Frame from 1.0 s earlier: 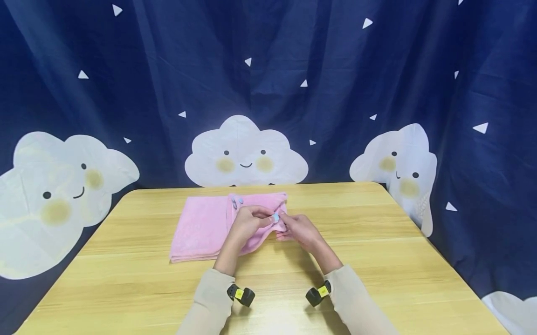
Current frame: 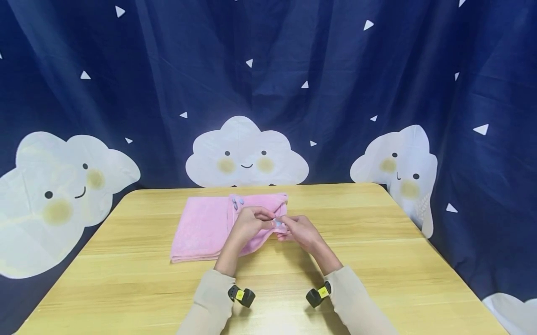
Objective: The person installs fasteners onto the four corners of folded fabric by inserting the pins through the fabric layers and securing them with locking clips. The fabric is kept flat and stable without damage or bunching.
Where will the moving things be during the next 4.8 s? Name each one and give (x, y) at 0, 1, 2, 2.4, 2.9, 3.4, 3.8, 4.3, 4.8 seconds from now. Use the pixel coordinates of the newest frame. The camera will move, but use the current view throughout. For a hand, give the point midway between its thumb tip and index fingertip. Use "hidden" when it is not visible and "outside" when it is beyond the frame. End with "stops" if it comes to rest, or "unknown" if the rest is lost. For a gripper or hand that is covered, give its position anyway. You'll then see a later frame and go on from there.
light blue pin fastener: (279, 224) (280, 225) (284, 241) stops
light blue pin fastener: (241, 201) (241, 201) (241, 201) (241, 201) (241, 201) (245, 201) (261, 206) (271, 221) (277, 227)
left hand: (274, 222) (277, 225) (282, 244) (263, 216) (228, 208) (236, 213) (247, 216) (266, 223) (270, 224)
right hand: (274, 223) (275, 224) (284, 219) (284, 221) (284, 222) (284, 222) (282, 222) (279, 228) (278, 238)

